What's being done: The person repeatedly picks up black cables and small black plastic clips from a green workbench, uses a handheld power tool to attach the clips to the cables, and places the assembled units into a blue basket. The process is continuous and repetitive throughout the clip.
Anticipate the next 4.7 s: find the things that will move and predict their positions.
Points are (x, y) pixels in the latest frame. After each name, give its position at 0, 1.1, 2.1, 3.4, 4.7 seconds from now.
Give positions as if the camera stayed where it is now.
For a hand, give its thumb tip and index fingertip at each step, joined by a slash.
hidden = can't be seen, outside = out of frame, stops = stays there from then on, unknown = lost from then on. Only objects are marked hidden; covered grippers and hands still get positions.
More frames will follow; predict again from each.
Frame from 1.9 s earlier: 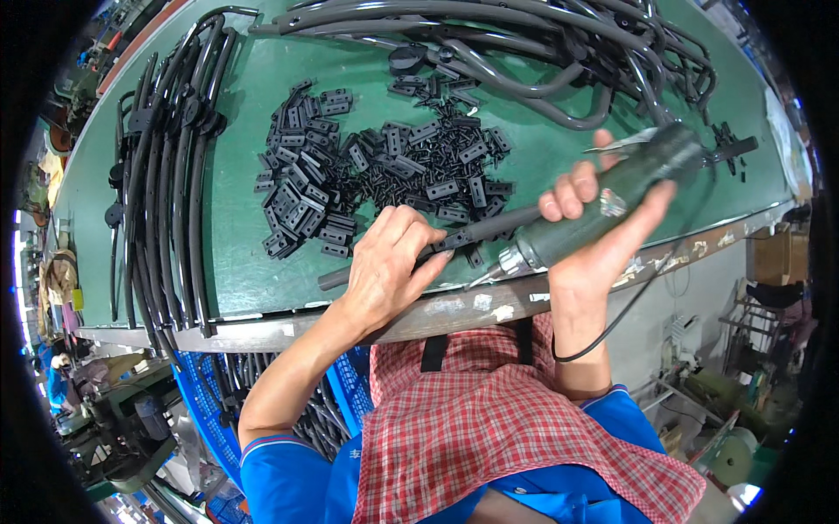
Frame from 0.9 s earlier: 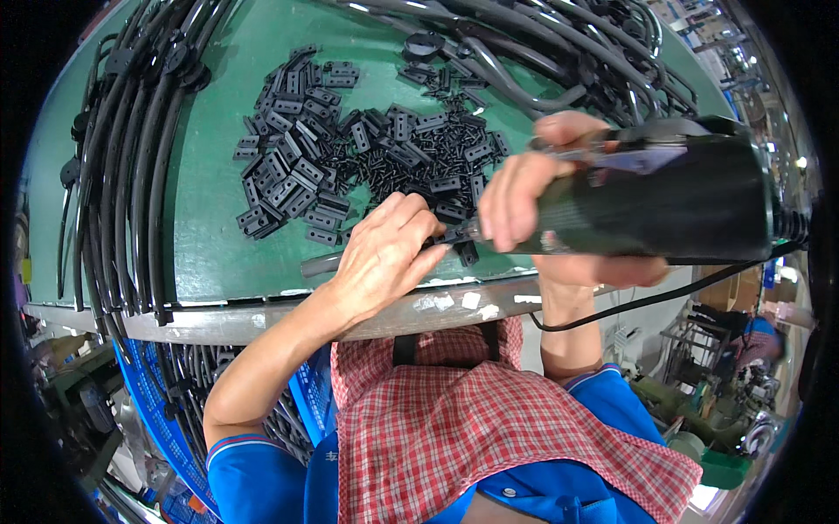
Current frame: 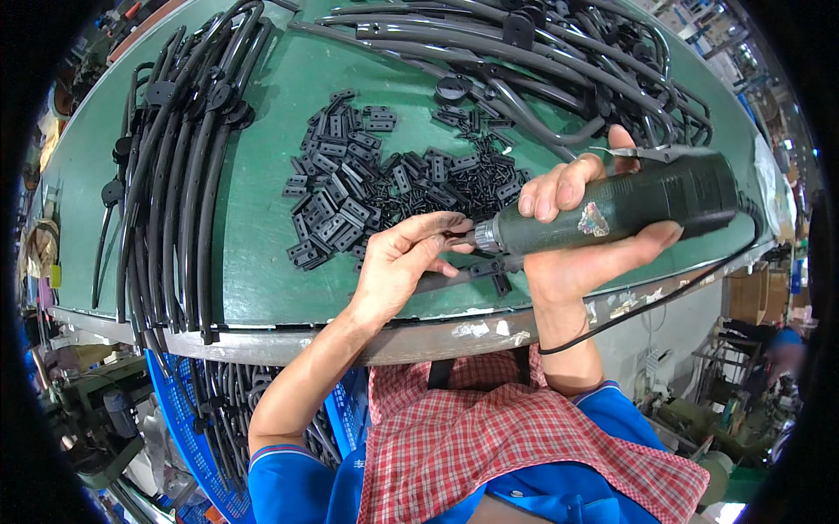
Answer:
green electric screwdriver: (610, 210) (640, 233) (624, 256) (569, 244) (638, 289)
curved dark gray tube: (514, 263) (508, 266) (526, 255) (505, 262) (265, 75)
small black plastic clip: (485, 269) (478, 271) (484, 271) (487, 270) (225, 142)
left hand: (445, 234)/(458, 214) (473, 282)/(472, 252) (474, 288)/(470, 263) (475, 288)/(475, 261) (233, 216)/(215, 175)
right hand: (688, 240)/(611, 119) (722, 272)/(642, 134) (719, 315)/(648, 147) (593, 288)/(520, 193) (677, 281)/(658, 246)

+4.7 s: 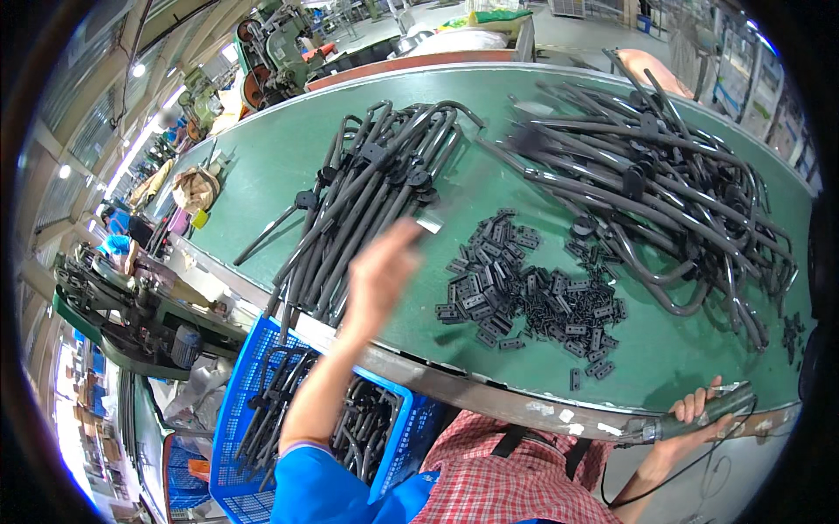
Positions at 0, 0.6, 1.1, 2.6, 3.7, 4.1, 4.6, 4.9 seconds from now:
green electric screwdriver: (691, 417) (742, 406) hidden (698, 295) (692, 343) (693, 346) (670, 360) (662, 363)
curved dark gray tube: (469, 187) (361, 154) hidden hidden hidden hidden hidden hidden
curved dark gray tube: hidden hidden hidden (634, 363) (614, 361) stops
left hand: (418, 263)/(417, 233) (363, 150)/(364, 137) (524, 89)/(538, 84) (596, 378)/(603, 356) (581, 324)/(590, 321) (580, 326)/(592, 326) (567, 285)/(569, 287) (579, 251)/(578, 237)
right hand: (727, 411)/(718, 377) (758, 396)/(748, 355) (782, 402)/(782, 374) (714, 304)/(699, 255) (737, 375)/(717, 289) (740, 384)/(725, 292) (715, 359)/(691, 322) (705, 361)/(678, 327)

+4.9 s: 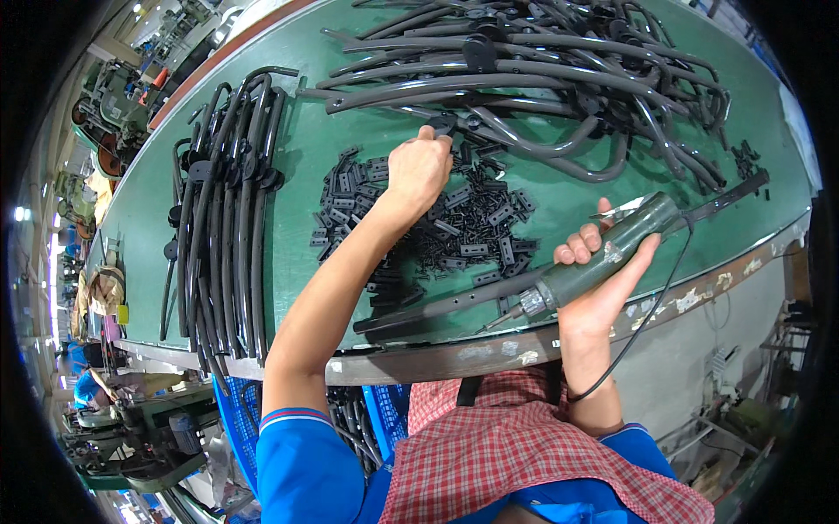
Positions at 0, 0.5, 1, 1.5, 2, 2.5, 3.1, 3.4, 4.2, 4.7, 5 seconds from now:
green electric screwdriver: (600, 255) (586, 266) (593, 267) (617, 269) (495, 308) (554, 189) (555, 245) (554, 242) (552, 267) (401, 329) (506, 225)
curved dark gray tube: (531, 278) (531, 278) (531, 278) (528, 278) (508, 289) (535, 277) (514, 287) (514, 287) (502, 291) (510, 288) (512, 284)
small black plastic clip: (439, 131) (544, 247) (445, 278) (476, 295) (480, 296) (471, 296) (457, 298) (457, 298) (466, 301) stops
left hand: (447, 158)/(441, 143) (528, 230)/(537, 232) (449, 290)/(450, 263) (468, 310)/(470, 284) (471, 314)/(471, 287) (471, 313)/(471, 286) (451, 292)/(452, 273) (428, 276)/(441, 264) (459, 319)/(455, 290) stops
right hand: (657, 237)/(605, 205) (641, 241)/(587, 214) (648, 240)/(590, 217) (704, 298)/(617, 172) (535, 411)/(450, 234) (609, 221)/(539, 113) (666, 272)/(554, 138) (662, 277)/(560, 137) (650, 319)/(535, 151) (436, 394)/(371, 247) (563, 234)/(478, 149)

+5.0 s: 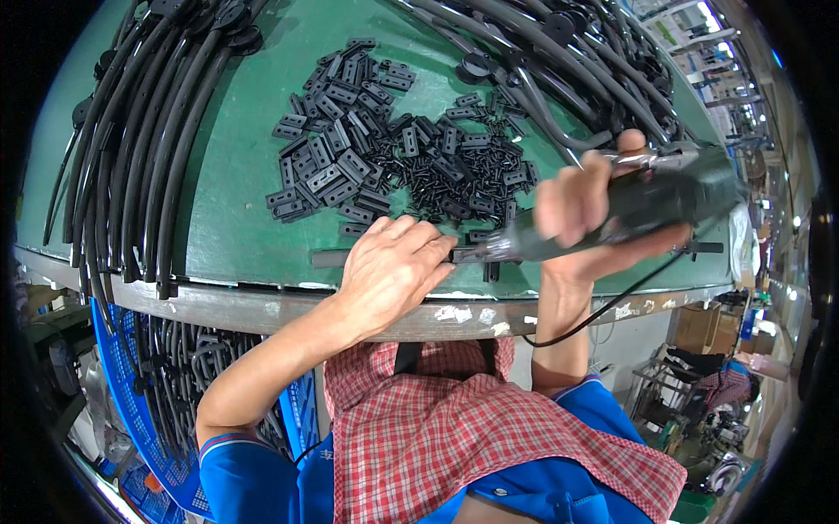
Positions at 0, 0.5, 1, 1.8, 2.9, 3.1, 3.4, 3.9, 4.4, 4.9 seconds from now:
green electric screwdriver: (623, 207) (615, 287) (611, 282) (610, 284) (636, 193) (640, 212) (645, 236) (648, 240) (650, 248) (657, 258)
curved dark gray tube: (505, 252) outside (137, 11) hidden hidden hidden hidden hidden hidden hidden
curved dark gray tube: hidden (608, 67) (608, 67) (622, 43) (545, 249) (555, 251) (589, 248) stops
small black plastic clip: (461, 254) (256, 79) hidden hidden hidden hidden hidden hidden hidden hidden
left hand: (442, 272)/(451, 243) (225, 137)/(226, 85) (111, 37)/(111, 26) outside (502, 261)/(489, 242) (504, 262)/(490, 243) (495, 235)/(492, 223) (487, 205)/(492, 200) (490, 198)/(495, 200) (496, 218)/(502, 197)
right hand: (675, 239)/(629, 130) (644, 286)/(627, 257) (633, 282)/(618, 251) (637, 283)/(622, 252) (663, 229)/(631, 137) (689, 250)/(651, 155) (701, 277)/(677, 191) (702, 280)/(676, 192) (699, 307)/(686, 194) (700, 309)/(696, 213)

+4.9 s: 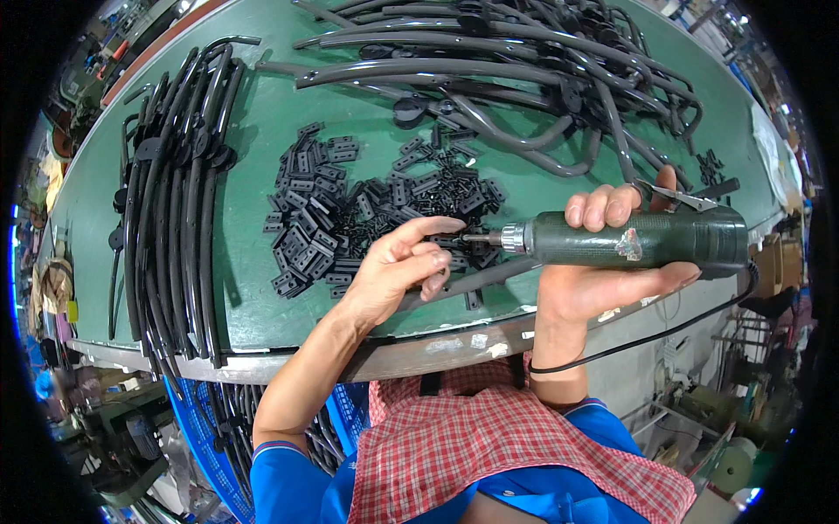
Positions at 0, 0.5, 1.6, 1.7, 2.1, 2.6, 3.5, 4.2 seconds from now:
green electric screwdriver: (627, 240) (586, 246) (581, 248) (584, 248) (582, 248) (606, 263) (475, 287) (544, 217)
curved dark gray tube: (522, 265) (522, 265) (522, 265) (522, 265) (515, 274) (485, 274) (466, 276) (491, 271)
small black plastic clip: hidden (367, 209) (429, 272) (429, 278) (430, 282) (442, 284) (451, 283) (444, 286)
left hand: (443, 253)/(456, 228) (358, 215)/(375, 227) (422, 271)/(427, 254) (426, 281)/(433, 262) (426, 295)/(428, 267) (434, 299)/(431, 276) (439, 302)/(437, 284) (431, 286)/(427, 268)
right hand: (699, 285)/(662, 167) (642, 234)/(600, 194) (635, 234)/(588, 198) (634, 234)/(588, 199) (634, 232)/(590, 199) (687, 297)/(631, 181) (468, 340)/(431, 209) (634, 247)/(535, 123)

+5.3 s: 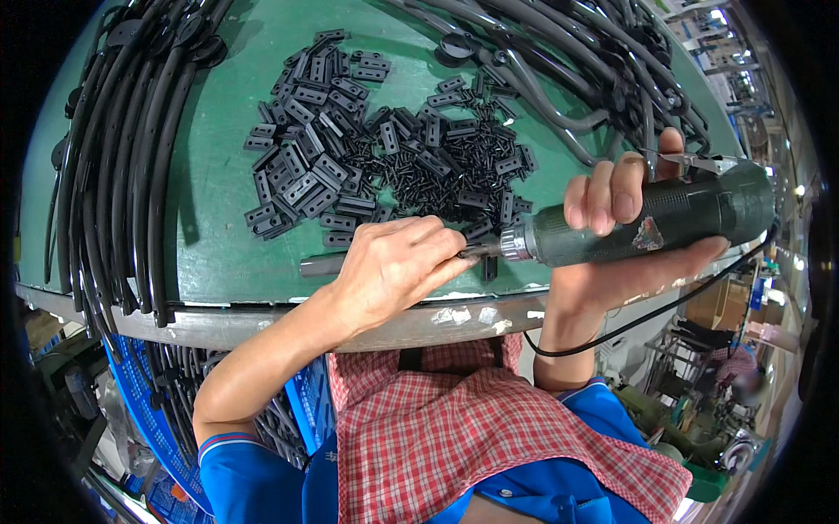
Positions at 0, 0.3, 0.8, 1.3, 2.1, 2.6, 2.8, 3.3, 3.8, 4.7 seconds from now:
green electric screwdriver: (642, 220) (653, 251) (634, 333) (646, 270) (600, 270) (624, 272) (674, 300) (687, 311) (648, 269) (639, 278)
curved dark gray tube: (498, 245) (501, 245) (470, 245) (538, 241) (57, 152) hidden hidden hidden hidden hidden
curved dark gray tube: hidden hidden hidden hidden hidden hidden hidden hidden (638, 33) (666, 3)
small black plastic clip: (472, 253) (464, 257) (455, 254) (468, 248) hidden hidden hidden hidden hidden hidden
small black screw: hidden hidden hidden hidden hidden hidden (539, 255) (534, 264) (557, 276) hidden
left hand: (462, 265)/(453, 248) (458, 280)/(463, 223) (455, 272)/(454, 230) (464, 268)/(461, 244) (49, 157)/(47, 176) (541, 268)/(543, 267) (542, 243)/(546, 233) (533, 248)/(537, 248) (579, 211)/(563, 186) outside
right hand: (729, 261)/(665, 119) (731, 315)/(682, 132) (600, 361)/(545, 226) (704, 291)/(670, 204) (633, 262)/(612, 232) (670, 264)/(650, 225) (708, 336)/(714, 256) (715, 364)/(725, 262) (674, 282)/(672, 243) (667, 286)/(658, 251)

